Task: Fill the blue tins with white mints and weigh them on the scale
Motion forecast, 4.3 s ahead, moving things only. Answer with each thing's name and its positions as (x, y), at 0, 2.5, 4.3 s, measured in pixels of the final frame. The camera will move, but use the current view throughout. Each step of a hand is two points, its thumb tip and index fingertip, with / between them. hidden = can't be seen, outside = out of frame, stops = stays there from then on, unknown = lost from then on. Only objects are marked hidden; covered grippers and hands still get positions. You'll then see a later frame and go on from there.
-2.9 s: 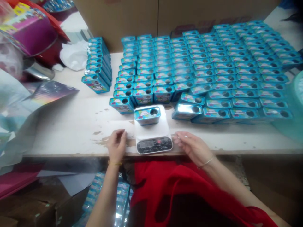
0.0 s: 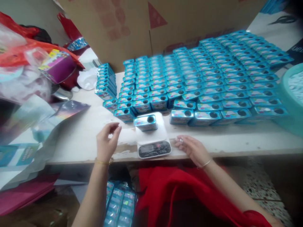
left hand: (120, 128)/(119, 125) (125, 140)/(125, 139) (125, 140)/(125, 139)
right hand: (182, 138)/(179, 138) (186, 95)/(185, 97) unknown

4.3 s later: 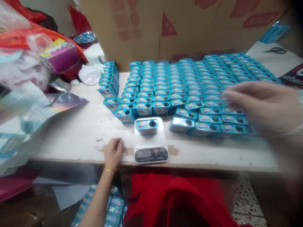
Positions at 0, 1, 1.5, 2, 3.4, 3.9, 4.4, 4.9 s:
left hand: (122, 142)/(122, 141) (122, 142)/(122, 141) (123, 142)/(122, 140) (122, 141)/(122, 141) (122, 141)/(122, 140) (151, 136)/(151, 124) unknown

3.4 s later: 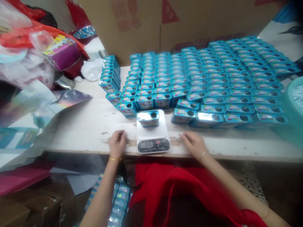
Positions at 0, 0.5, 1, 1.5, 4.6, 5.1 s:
left hand: (125, 133)/(125, 132) (152, 126)/(152, 115) unknown
right hand: (181, 135)/(183, 141) (181, 136)/(182, 142) outside outside/(300, 90) unknown

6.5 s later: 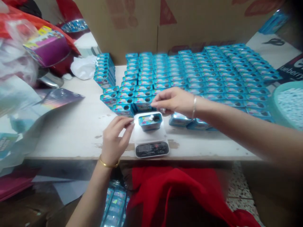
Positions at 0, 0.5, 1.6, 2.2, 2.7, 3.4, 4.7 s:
left hand: (133, 126)/(136, 121) (134, 142)/(135, 138) (152, 123)/(154, 119) (156, 121)/(159, 118) (123, 136)/(124, 133) (128, 141)/(128, 139) (129, 138)/(129, 131)
right hand: (152, 106)/(153, 108) (184, 133)/(181, 133) (160, 118)/(158, 118) (156, 112)/(156, 113) (157, 114)/(153, 112) (155, 118)/(151, 117) (188, 141)/(187, 146)

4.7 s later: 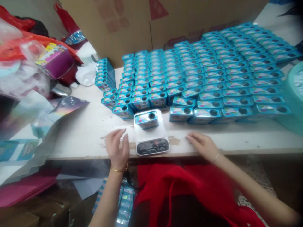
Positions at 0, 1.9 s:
left hand: (127, 137)/(127, 131) (128, 132)/(127, 123)
right hand: (188, 137)/(188, 141) (168, 111)/(162, 111)

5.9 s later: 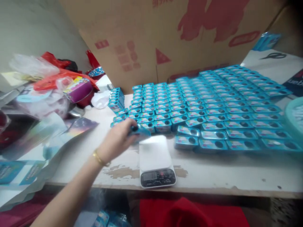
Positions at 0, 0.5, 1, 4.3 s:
blue mint tin: (141, 131) (157, 150) (152, 152) (152, 152)
left hand: (137, 133)/(134, 126) (151, 149)/(150, 136) (124, 167)/(122, 163) unknown

